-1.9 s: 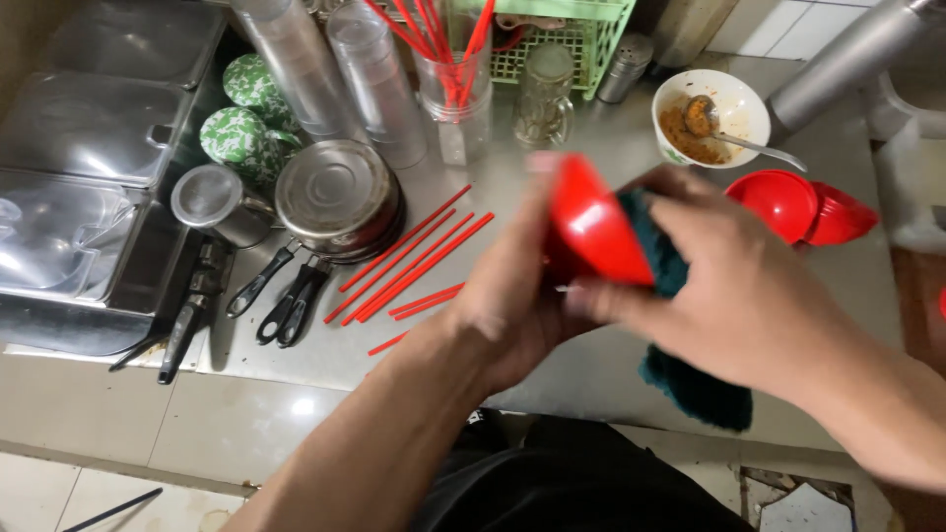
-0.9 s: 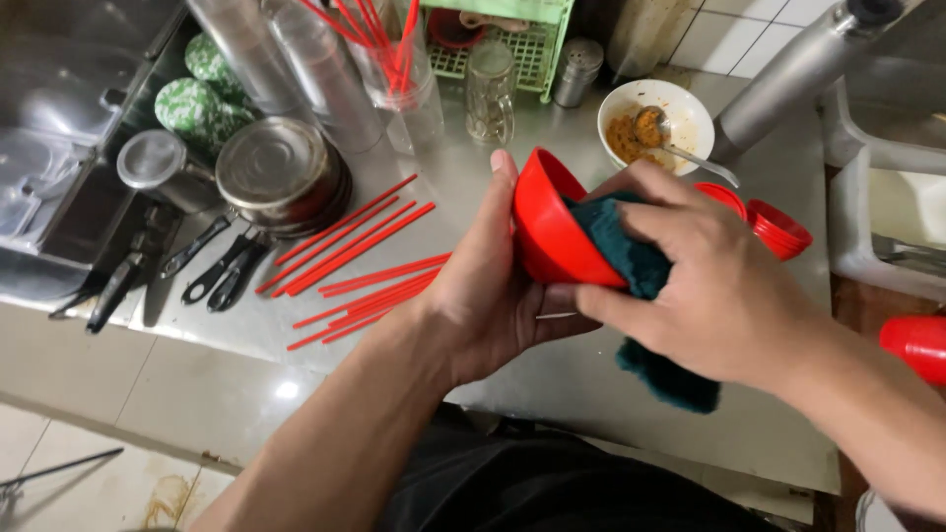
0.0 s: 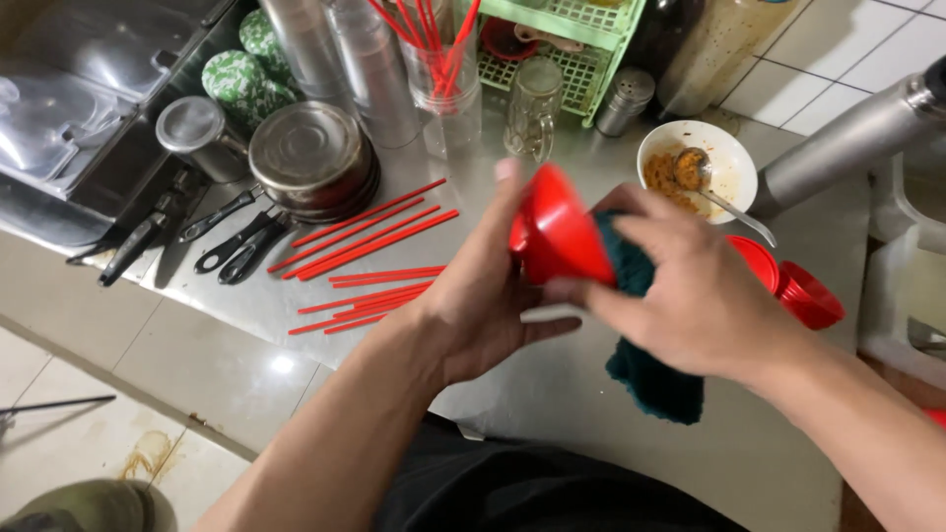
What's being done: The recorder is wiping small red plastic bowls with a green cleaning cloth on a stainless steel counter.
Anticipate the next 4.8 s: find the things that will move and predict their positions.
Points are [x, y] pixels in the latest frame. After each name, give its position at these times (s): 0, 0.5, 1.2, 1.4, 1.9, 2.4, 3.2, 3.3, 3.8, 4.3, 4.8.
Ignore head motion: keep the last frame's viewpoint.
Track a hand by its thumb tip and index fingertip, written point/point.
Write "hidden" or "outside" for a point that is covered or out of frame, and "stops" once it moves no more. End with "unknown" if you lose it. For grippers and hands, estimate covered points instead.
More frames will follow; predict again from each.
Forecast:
small red plastic bowl: [562, 229] [576, 234] [579, 235] [560, 250] [528, 288] [479, 285] [424, 220] [366, 220] [414, 217] [412, 232] [302, 240]
dark green cleaning cloth: [647, 325] [657, 341] [666, 351] [636, 311] [618, 348] [562, 338] [504, 362] [473, 302] [529, 348] [489, 354] [379, 311]
left hand: [518, 177]/[584, 214] [549, 174]/[586, 208] [553, 187]/[593, 212] [508, 184]/[607, 243] [468, 222]/[569, 269] [418, 231]/[540, 286] [336, 151]/[427, 153] [270, 151]/[456, 187] [295, 145]/[471, 185] [311, 164]/[462, 212] [227, 173]/[356, 239]
right hand: [565, 284]/[568, 245] [565, 280]/[571, 246] [575, 295]/[588, 260] [567, 323]/[585, 276] [532, 380]/[543, 305] [493, 396]/[519, 316] [404, 301]/[432, 237] [408, 313]/[434, 237] [428, 309]/[455, 243] [393, 314]/[440, 252] [312, 327]/[362, 260]

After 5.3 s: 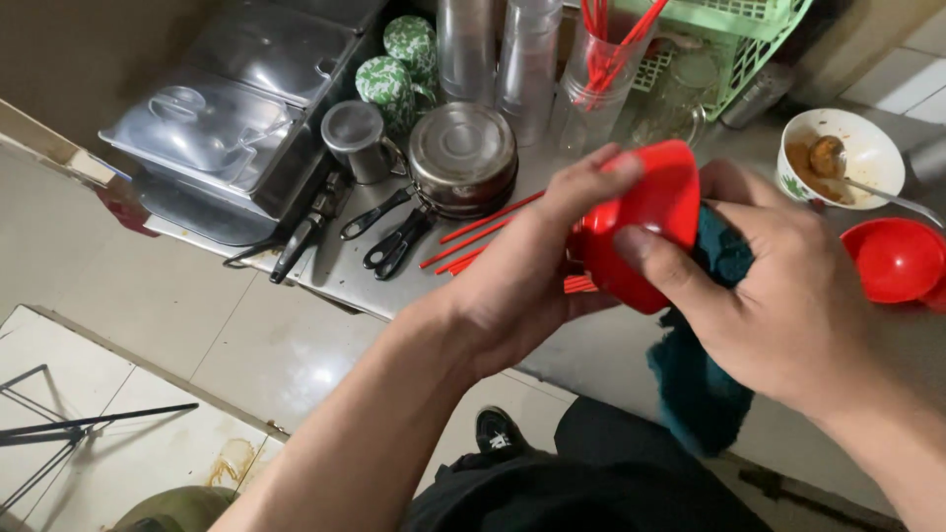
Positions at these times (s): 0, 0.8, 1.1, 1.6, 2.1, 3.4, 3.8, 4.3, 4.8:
small red plastic bowl: [645, 222] [642, 205] [634, 196] [606, 191] [637, 182] [868, 262] [896, 307] [776, 266] [861, 331]
dark green cleaning cloth: [707, 340] [712, 325] [696, 319] [678, 263] [714, 303] [922, 417] [945, 335] [923, 302] outside
left hand: [609, 145]/[647, 168] [607, 138]/[659, 169] [593, 147]/[668, 177] [576, 109]/[658, 162] [596, 122]/[678, 159] [850, 201]/[845, 218] [927, 260]/[907, 284] [760, 240]/[805, 245] [831, 264]/[840, 276]
right hand: [622, 268]/[648, 230] [616, 270]/[645, 214] [616, 262]/[635, 206] [610, 268]/[632, 207] [623, 253]/[641, 193] outside/[873, 216] [945, 237]/[907, 237] [888, 353]/[890, 311] [905, 241]/[854, 243]

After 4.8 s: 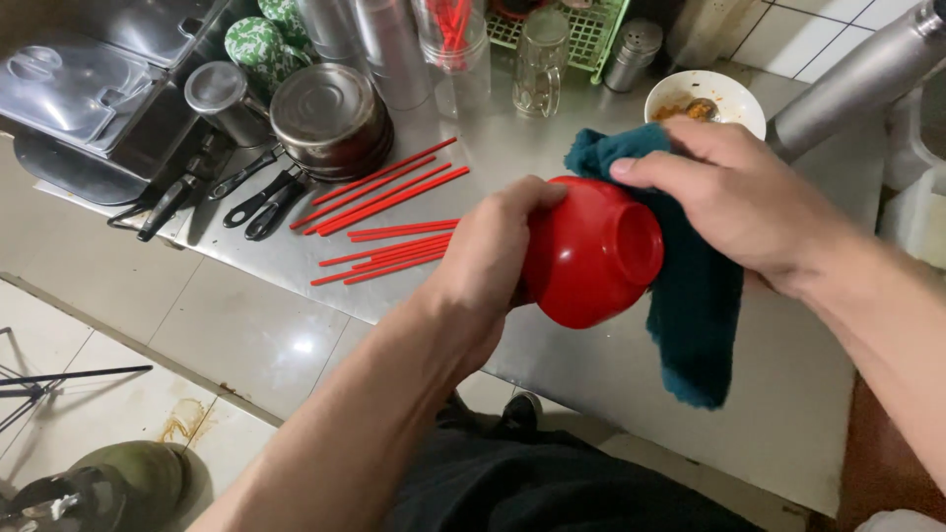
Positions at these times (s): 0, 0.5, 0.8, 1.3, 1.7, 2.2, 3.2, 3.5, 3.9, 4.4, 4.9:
small red plastic bowl: [591, 251] [530, 183] [588, 260] [538, 288] [485, 274] [456, 203] [442, 136] [452, 184] [444, 166] [453, 194] [489, 221]
dark green cleaning cloth: [687, 273] [612, 215] [682, 308] [533, 195] [445, 178] [455, 228] [389, 139] [409, 193] [428, 149] [441, 177] [527, 261]
left hand: [546, 183]/[583, 200] [493, 148]/[564, 159] [545, 197]/[586, 213] [433, 149]/[554, 210] [348, 131]/[469, 178] [360, 163]/[397, 150] [313, 83]/[414, 122] [311, 75]/[375, 103] [321, 60]/[372, 81] [347, 87]/[391, 112] [396, 120]/[439, 139]
right hand: [633, 161]/[608, 169] [601, 276]/[581, 232] [643, 192]/[622, 204] [540, 224]/[528, 205] [429, 214]/[419, 195] [441, 201]/[438, 168] [334, 167]/[335, 111] [372, 111]/[391, 91] [375, 123]/[377, 89] [393, 155]/[383, 117] [533, 153]/[528, 162]

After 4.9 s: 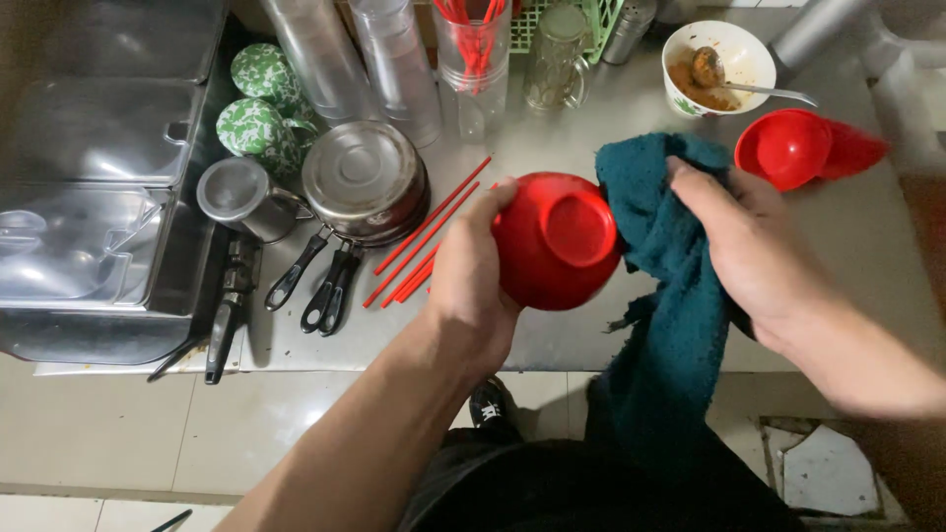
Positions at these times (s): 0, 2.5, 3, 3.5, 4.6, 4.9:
small red plastic bowl: [556, 241] outside stops
dark green cleaning cloth: [668, 281] [670, 314] stops
left hand: [505, 186]/[548, 190] [749, 252]/[730, 254] [705, 232]/[692, 236] [684, 193]/[680, 199] [678, 135]/[603, 112] [665, 289]/[692, 123]

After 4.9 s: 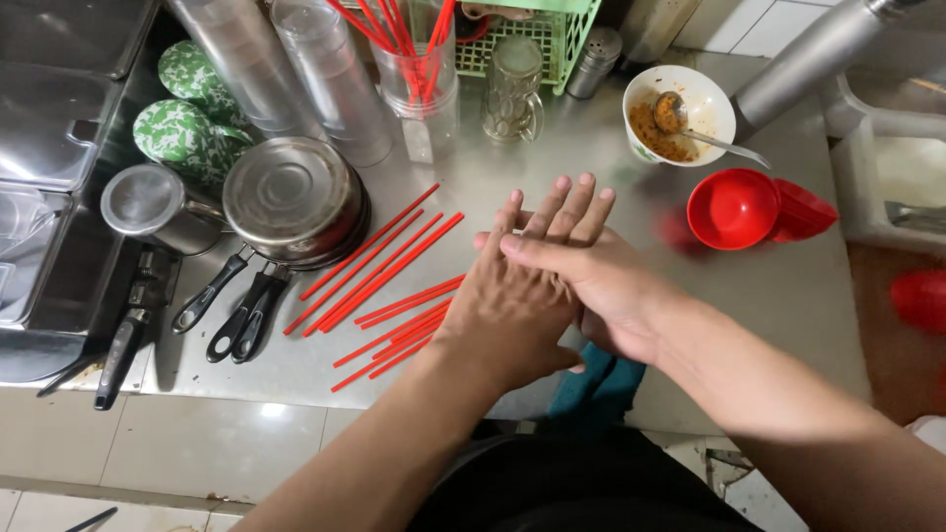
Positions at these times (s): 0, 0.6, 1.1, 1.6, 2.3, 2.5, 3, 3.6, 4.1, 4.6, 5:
dark green cleaning cloth: [597, 387] [597, 387] [597, 387] [597, 387] [689, 396] [731, 416] [837, 427] [828, 396] [800, 359] [613, 285] [584, 294]
small red plastic bowl: [733, 208] [733, 208] [733, 208] [733, 208] [733, 208] [733, 208] [736, 218] [678, 248] [637, 313] [549, 286] [522, 238]
left hand: [579, 365]/[606, 207] [462, 270]/[515, 246] [499, 301]/[513, 318] [473, 434]/[472, 389] [526, 386]/[510, 375] [630, 302]/[622, 304] [702, 237]/[680, 240] [620, 235]/[617, 234] [561, 287]/[590, 273] [491, 251]/[546, 233] [464, 168]/[574, 203]
right hand: [514, 233]/[487, 231] [594, 263]/[559, 242] [596, 322]/[577, 330] [602, 324]/[659, 301] [700, 377]/[673, 367] [739, 394]/[708, 382] [842, 403]/[825, 402] [825, 372]/[797, 373] [825, 258]/[732, 278] [587, 291]/[573, 240] [541, 270]/[527, 198]

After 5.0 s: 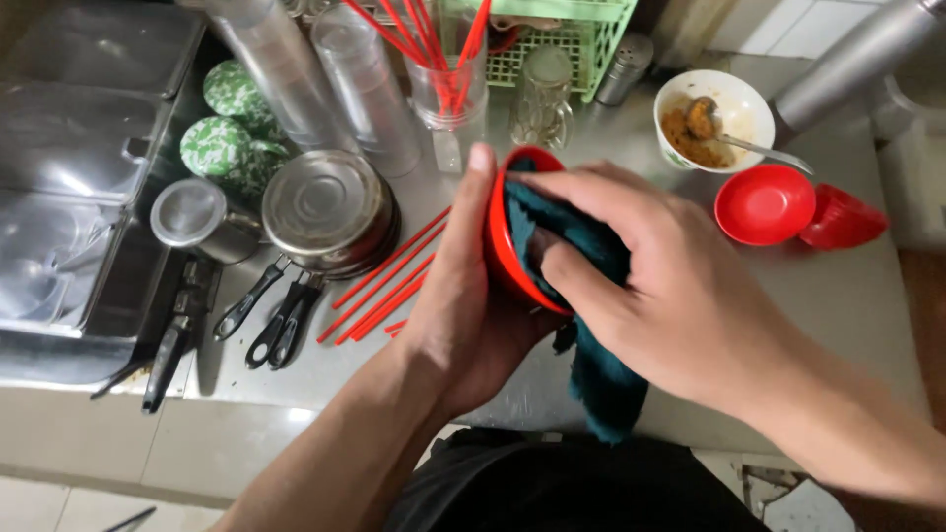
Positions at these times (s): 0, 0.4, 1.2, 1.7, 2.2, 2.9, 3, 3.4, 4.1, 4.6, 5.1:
dark green cleaning cloth: [579, 281] [823, 261] outside hidden hidden outside hidden outside outside outside outside
small red plastic bowl: [520, 229] [633, 216] [731, 239] [756, 183] [704, 213] [675, 268] [698, 291] [799, 249] [796, 291] [784, 257] [847, 279]
left hand: [465, 164]/[575, 197] [639, 111]/[707, 183] [759, 111]/[783, 200] [694, 75]/[763, 154] [667, 218]/[734, 248] [646, 179]/[649, 287] [713, 222]/[630, 245] [854, 218]/[738, 115] [932, 360]/[722, 217] [847, 243]/[777, 258] [917, 268]/[792, 260]
right hand: [541, 262]/[527, 192] [642, 297]/[640, 242] [705, 350]/[712, 284] [730, 289]/[735, 243] [747, 266]/[701, 234] [682, 364]/[661, 281] [756, 349]/[686, 273] outside/[768, 171] [821, 281]/[781, 268] [812, 258]/[748, 218] [867, 344]/[769, 240]

